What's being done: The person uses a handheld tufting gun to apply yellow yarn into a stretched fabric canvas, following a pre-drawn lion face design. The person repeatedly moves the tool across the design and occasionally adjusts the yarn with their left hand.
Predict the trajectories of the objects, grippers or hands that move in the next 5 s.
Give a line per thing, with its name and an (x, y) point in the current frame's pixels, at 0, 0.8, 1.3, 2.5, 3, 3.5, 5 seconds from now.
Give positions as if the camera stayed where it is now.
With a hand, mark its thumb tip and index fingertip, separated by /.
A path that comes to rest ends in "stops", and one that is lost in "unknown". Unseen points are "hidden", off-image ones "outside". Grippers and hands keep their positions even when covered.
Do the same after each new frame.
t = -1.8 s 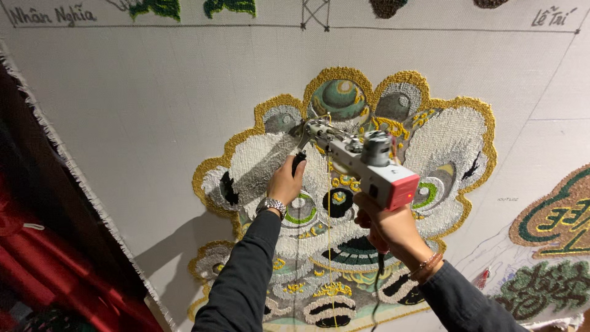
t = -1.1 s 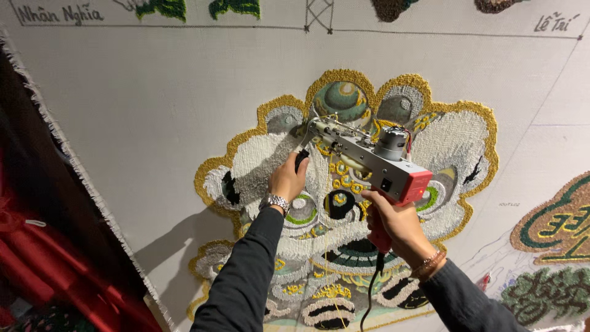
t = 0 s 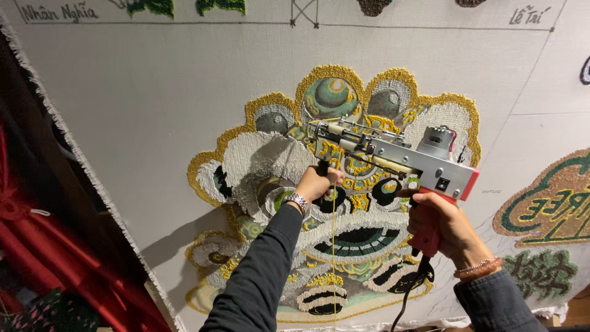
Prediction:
silver and red tufting gun: (401, 160) (390, 156) (390, 155) (360, 155) (361, 155) (361, 151) (391, 153)
left hand: (340, 171)/(342, 174) (331, 174)/(333, 178) (334, 174)/(333, 178) (298, 151)/(290, 155) (298, 149)/(290, 151) (298, 148)/(290, 153) (332, 169)/(336, 173)
right hand: (419, 196)/(401, 195) (405, 187)/(389, 191) (405, 187)/(392, 191) (355, 183)/(355, 191) (357, 181)/(354, 187) (357, 180)/(355, 186) (407, 188)/(390, 189)

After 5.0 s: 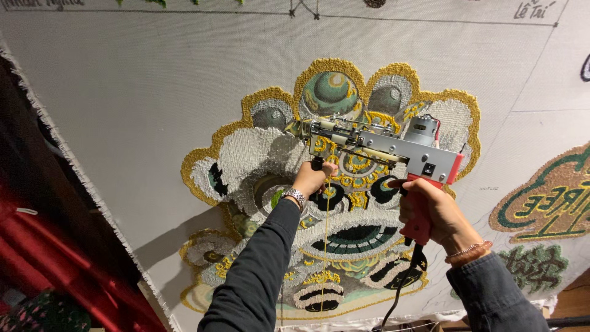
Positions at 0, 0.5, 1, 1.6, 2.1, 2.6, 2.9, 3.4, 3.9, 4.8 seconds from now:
silver and red tufting gun: (392, 149) (386, 148) (363, 151) (363, 151) (367, 150) (368, 150) (375, 149) (402, 155) (394, 156) (391, 151)
left hand: (332, 166)/(335, 169) (330, 163)/(327, 167) (304, 150)/(297, 161) (305, 146)/(297, 160) (308, 145)/(300, 159) (309, 144)/(303, 157) (319, 148)/(316, 151) (341, 164)/(342, 168) (336, 164)/(339, 167) (335, 165)/(334, 169)
right hand: (409, 185)/(391, 186) (396, 183)/(384, 185) (361, 180)/(358, 186) (358, 179)/(356, 186) (362, 179)/(359, 186) (363, 178)/(359, 184) (376, 182)/(374, 187) (418, 194)/(399, 192) (409, 194)/(392, 192) (404, 186)/(390, 187)

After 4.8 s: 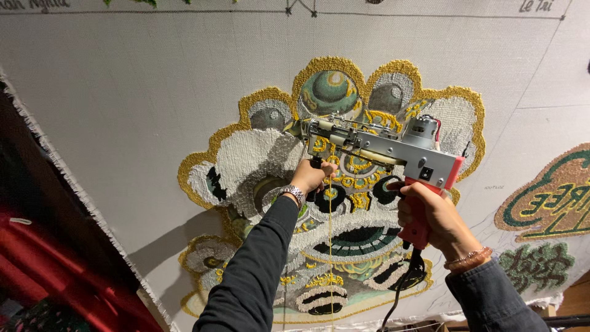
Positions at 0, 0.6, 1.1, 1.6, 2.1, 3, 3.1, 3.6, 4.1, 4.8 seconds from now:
silver and red tufting gun: (392, 151) (391, 152) (385, 152) (359, 152) (362, 146) (363, 151) (365, 151) (407, 159) (415, 185) (416, 204)
left hand: (334, 166)/(333, 170) (336, 165)/(330, 174) (330, 164)/(323, 171) (293, 152)/(284, 153) (292, 148)/(283, 150) (294, 152)/(287, 151) (299, 153)/(293, 156) (342, 160)/(347, 164) (300, 137)/(293, 131) (293, 132)/(283, 118)
right hand: (405, 188)/(391, 188) (404, 188)/(393, 191) (394, 185)/(384, 185) (359, 180)/(360, 180) (363, 176)/(364, 184) (365, 182)/(363, 183) (369, 184)/(364, 181) (424, 197)/(400, 191) (426, 229)/(403, 218) (423, 249)/(400, 239)

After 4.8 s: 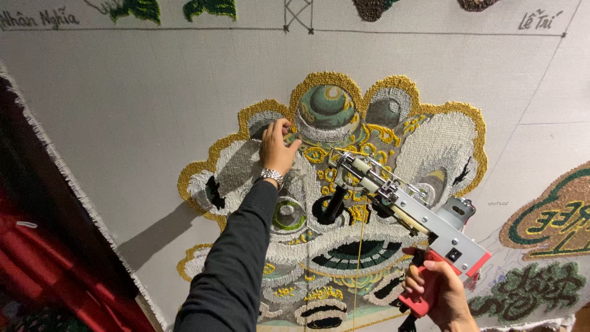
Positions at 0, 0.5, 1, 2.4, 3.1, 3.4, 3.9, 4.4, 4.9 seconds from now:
silver and red tufting gun: (422, 218) (399, 228) (403, 237) (357, 272) (363, 280) (374, 279) (402, 272) (416, 286) (418, 285)
left hand: (298, 142)/(289, 129) (331, 222)/(318, 199) (339, 255)/(341, 252) (302, 288)/(298, 304) (305, 297)/(303, 305) (322, 292)/(316, 303) (342, 283)/(339, 291) (353, 277)/(354, 282) (355, 286)/(352, 292)
right hand: (428, 265)/(405, 254) (417, 274)/(390, 265) (444, 253)/(428, 270) (402, 285)/(388, 291) (409, 295)/(393, 303) (425, 300)/(406, 307) (451, 290)/(426, 301) (457, 322)/(447, 323) (463, 321)/(450, 319)

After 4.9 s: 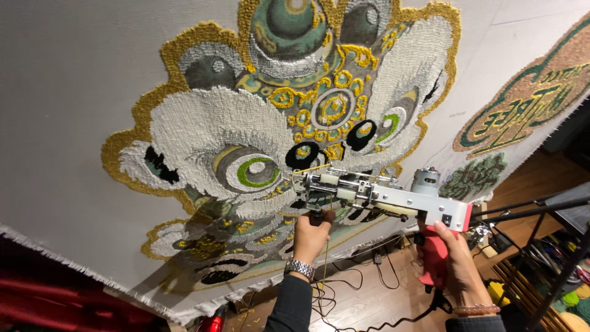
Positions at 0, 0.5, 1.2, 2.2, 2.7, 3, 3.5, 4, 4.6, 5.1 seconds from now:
silver and red tufting gun: (395, 199) (390, 196) (407, 119) (401, 108) (408, 111) (404, 110) (401, 106) (377, 93) (365, 95) (361, 93)
left hand: (333, 214)/(330, 220) (326, 216)/(325, 211) (318, 143)/(320, 143) (321, 122)/(318, 131) (327, 125)/(324, 133) (326, 123)/(322, 133) (325, 122)/(322, 129) (308, 109)/(307, 114) (301, 106)/(291, 120) (276, 103)/(269, 109)
right hand: (440, 223)/(425, 223) (432, 221)/(419, 224) (433, 160)/(427, 169) (422, 150)/(414, 160) (428, 152)/(419, 160) (424, 148)/(415, 158) (418, 145)/(410, 156) (386, 132)/(401, 134) (386, 137)/(396, 116) (390, 130)/(404, 112)

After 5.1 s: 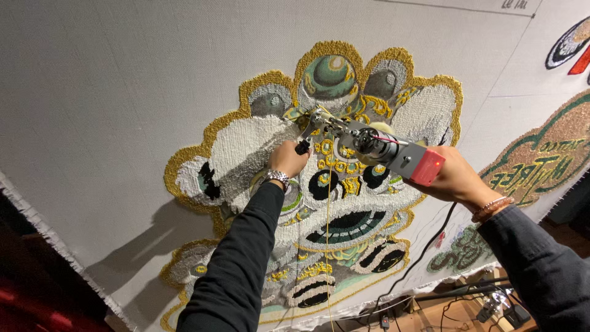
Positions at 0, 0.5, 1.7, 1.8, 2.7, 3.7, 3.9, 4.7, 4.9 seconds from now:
silver and red tufting gun: (380, 150) (376, 148) (371, 145) (370, 144) (372, 140) (376, 153) (390, 158) (421, 172) (416, 167)
left hand: (307, 153)/(299, 158) (307, 153)/(299, 158) (306, 147)/(298, 155) (306, 147)/(297, 156) (298, 146)/(290, 150) (302, 151)/(293, 156) (333, 163)/(329, 155) (353, 174)/(355, 176) (350, 171)/(347, 177)
right hand: (405, 179)/(416, 166) (402, 177)/(408, 165) (400, 172)/(404, 159) (397, 171)/(404, 159) (391, 174)/(395, 157) (379, 191)/(375, 193) (399, 197)/(398, 202) (433, 211)/(414, 204) (429, 204)/(409, 198)

